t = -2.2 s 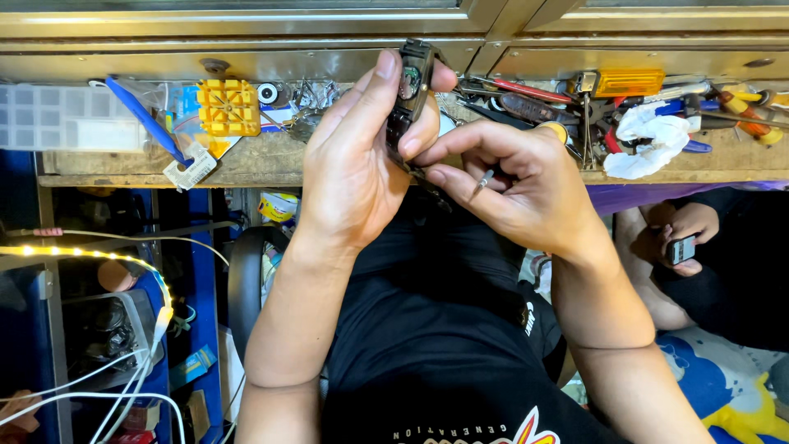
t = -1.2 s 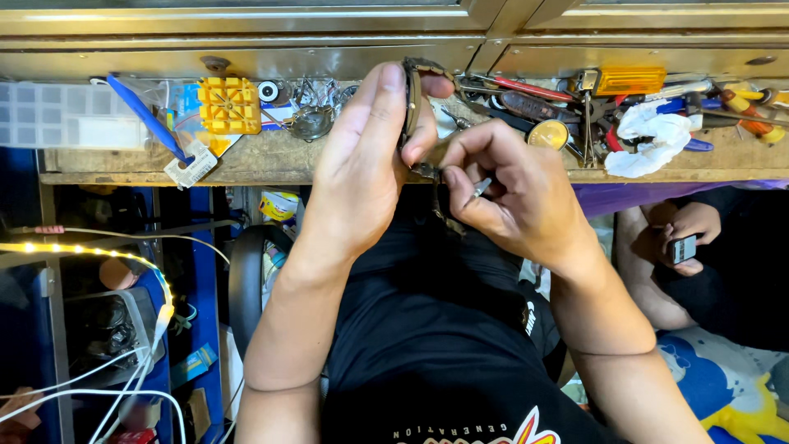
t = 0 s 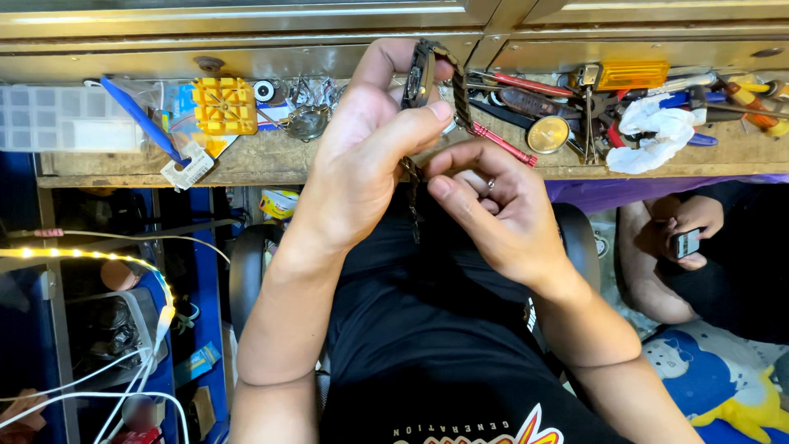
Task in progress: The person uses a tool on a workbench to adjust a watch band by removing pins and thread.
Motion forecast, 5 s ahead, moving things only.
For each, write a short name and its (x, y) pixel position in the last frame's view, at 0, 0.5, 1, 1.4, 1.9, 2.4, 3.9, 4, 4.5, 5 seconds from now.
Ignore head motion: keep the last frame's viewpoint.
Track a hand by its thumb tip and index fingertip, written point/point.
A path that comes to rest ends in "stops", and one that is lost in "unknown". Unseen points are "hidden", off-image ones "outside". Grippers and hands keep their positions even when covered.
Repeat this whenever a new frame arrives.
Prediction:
dark metal wristwatch: (420, 80) (430, 88) (418, 85) (407, 105) (408, 131) (400, 132) (418, 132) (418, 132) (409, 132) (411, 130)
thin silver pin tool: (489, 184) (488, 179) (492, 175) (512, 149) (506, 134) (496, 136) (482, 155) (489, 152) (480, 149) (480, 147)
left hand: (441, 106)/(434, 70) (446, 117)/(453, 87) (433, 112)/(440, 89) (410, 117)/(423, 72) (436, 142)/(444, 134) (430, 128)/(433, 128) (433, 114)/(432, 129) (430, 113)/(430, 125) (425, 121)/(431, 122) (421, 120)/(431, 124)
right hand: (437, 183)/(435, 174) (437, 182)/(438, 185) (448, 180)/(450, 180) (461, 149)/(459, 155) (462, 135)/(458, 145) (461, 143)/(453, 148) (462, 135)/(462, 127) (460, 130)/(462, 123) (453, 130)/(457, 118) (457, 125)/(459, 122)

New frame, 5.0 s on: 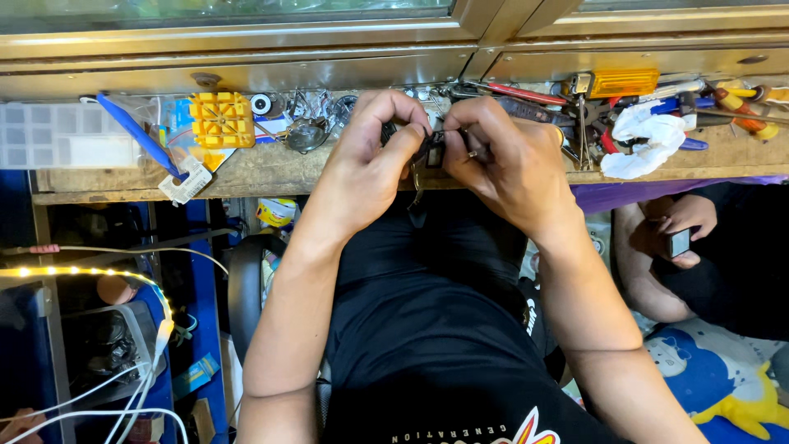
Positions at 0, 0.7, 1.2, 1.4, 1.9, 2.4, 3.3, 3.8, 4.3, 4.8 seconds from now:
dark metal wristwatch: (407, 139) (405, 132) (396, 130) (407, 135) (397, 131) (395, 130) (393, 128) (398, 131) (413, 138) (401, 133)
thin silver pin tool: (475, 154) (479, 153) (483, 153) (482, 151) (478, 151) (472, 139) (484, 141) (500, 114) (505, 128) (514, 121)
left hand: (416, 129)/(426, 133) (432, 133)/(429, 130) (436, 127)/(415, 131) (443, 143)/(438, 127) (427, 125)/(423, 127) (424, 120)/(422, 117) (422, 125)/(422, 124) (427, 143)/(428, 127) (441, 157)/(435, 143) (435, 141)/(438, 142)
right hand: (452, 133)/(454, 130) (458, 137)/(460, 133) (457, 133)/(460, 133) (458, 133)/(461, 128) (458, 131)/(459, 130) (455, 134)/(456, 116) (450, 136)/(456, 129) (473, 119)/(474, 121) (482, 129)/(479, 117) (491, 123)/(488, 108)

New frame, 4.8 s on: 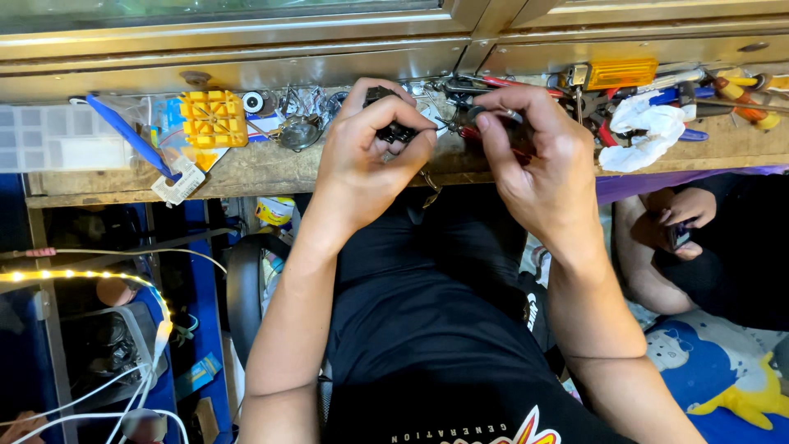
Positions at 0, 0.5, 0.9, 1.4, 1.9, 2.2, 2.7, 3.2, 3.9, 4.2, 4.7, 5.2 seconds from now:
thin silver pin tool: (509, 115) (498, 138) (506, 112) (484, 117) (465, 125) (458, 120) (454, 122) (471, 117) (475, 115) (472, 127) (471, 142) (473, 143)
left hand: (429, 137)/(433, 138) (421, 121)/(420, 134) (423, 121)/(424, 131) (423, 120)/(424, 127) (424, 123)/(422, 131) (421, 121)/(422, 122) (420, 148)/(431, 139) (423, 135)/(430, 123) (431, 136)/(433, 130) (432, 134)/(430, 129) (429, 130)/(430, 124) (426, 131)/(427, 98)
right hand: (486, 117)/(483, 102) (479, 132)/(458, 114) (480, 124)/(484, 110) (459, 126)/(460, 109) (438, 124)/(442, 122) (446, 118)/(449, 123) (447, 115)/(436, 124) (440, 125)/(435, 99) (451, 127)/(452, 122) (445, 127)/(450, 129) (447, 139)/(448, 130) (447, 138)/(445, 128)

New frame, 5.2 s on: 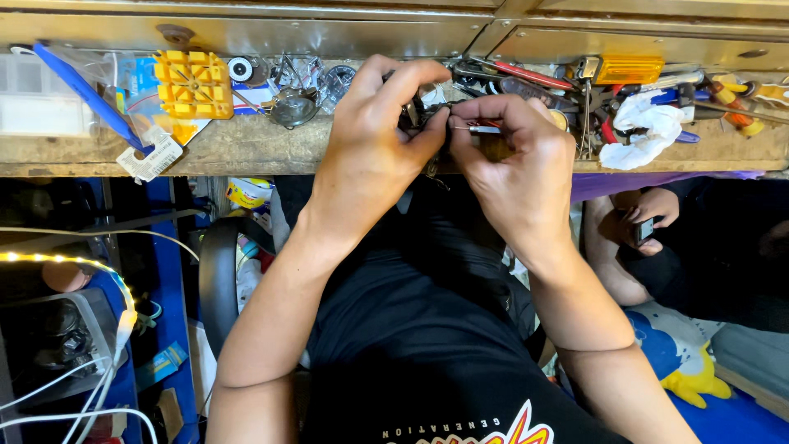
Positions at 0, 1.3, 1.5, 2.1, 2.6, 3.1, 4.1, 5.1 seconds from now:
dark metal wristwatch: (417, 115) (413, 94) (412, 91) (422, 102) (423, 97) (421, 93) (443, 111) (439, 103)
thin silver pin tool: (486, 130) (488, 106) (485, 106) (483, 99) (492, 96) (519, 108) (530, 97) (505, 132)
left hand: (438, 113)/(446, 77) (440, 113)/(440, 89) (442, 112)/(438, 87) (452, 128)/(449, 86) (455, 122)/(445, 83) (464, 107)/(446, 70) (475, 111)/(454, 91) (464, 110)/(460, 77)
right hand: (459, 123)/(457, 112) (466, 111)/(468, 107) (467, 107)/(469, 103) (461, 111)/(464, 105) (476, 103)/(476, 89) (484, 110)/(495, 84) (494, 109)/(499, 90) (494, 92)/(494, 92)

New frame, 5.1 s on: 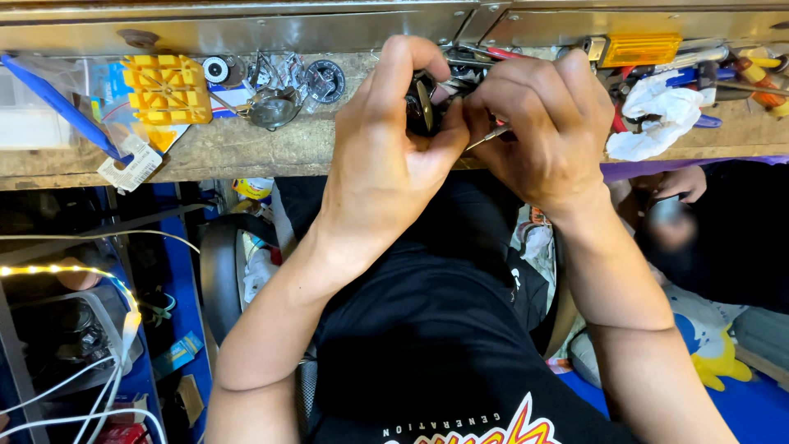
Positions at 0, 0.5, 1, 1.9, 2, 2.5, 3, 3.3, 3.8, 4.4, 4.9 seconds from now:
dark metal wristwatch: (422, 104) (406, 94) (409, 94) (415, 98) (416, 97) (418, 109) (430, 119) (424, 120) (423, 119) (430, 126) (428, 130)
thin silver pin tool: (496, 132) (482, 118) (490, 114) (511, 113) (534, 105) (540, 137) (542, 127) (532, 117) (554, 113) (545, 94) (570, 129)
left hand: (449, 111)/(440, 77) (444, 106)/(427, 81) (455, 104)/(435, 80) (471, 99)/(438, 85) (472, 98)/(439, 80) (471, 108)/(457, 94) (484, 132)/(474, 98) (475, 120)/(467, 105) (472, 117)/(463, 105) (483, 123)/(469, 115) (485, 129)/(469, 113)
right hand: (483, 88)/(482, 89) (463, 93)/(476, 104) (488, 119)/(482, 98) (501, 93)/(494, 96) (509, 81)/(508, 75) (485, 97)/(502, 87) (484, 100)/(512, 101) (500, 116)/(510, 106) (496, 109)/(514, 83) (524, 110)/(523, 103) (503, 102)/(517, 98)

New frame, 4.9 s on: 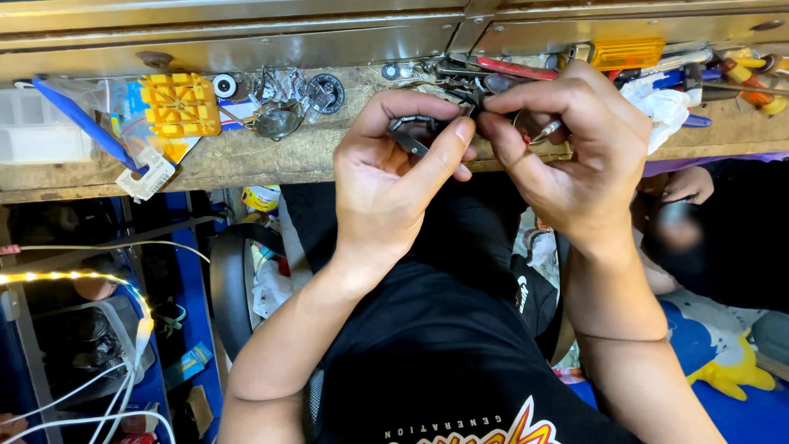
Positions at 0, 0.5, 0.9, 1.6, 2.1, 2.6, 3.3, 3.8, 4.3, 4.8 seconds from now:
dark metal wristwatch: (417, 133) (423, 141) (415, 129) (416, 143) (417, 144) (415, 142) (410, 141) (413, 145) (401, 142) (400, 141)
thin silver pin tool: (550, 128) (511, 112) (600, 76) (515, 170) (493, 144) (480, 127) (462, 121) (468, 120) (453, 112) (454, 112)
left hand: (468, 130)/(453, 115) (473, 141)/(459, 124) (454, 124)/(457, 102) (458, 137)/(457, 111) (462, 134)/(461, 109) (458, 125)/(441, 100) (447, 126)/(426, 79) (448, 125)/(443, 85) (436, 118)/(438, 85) (435, 112)/(443, 89)
right hand: (487, 105)/(499, 101) (495, 129)/(497, 113) (597, 93)/(566, 85) (507, 168)/(518, 158) (496, 163)/(504, 163) (487, 151)/(508, 152) (469, 131)/(473, 118) (476, 132)/(466, 116) (463, 125)/(473, 112) (464, 118)/(471, 110)

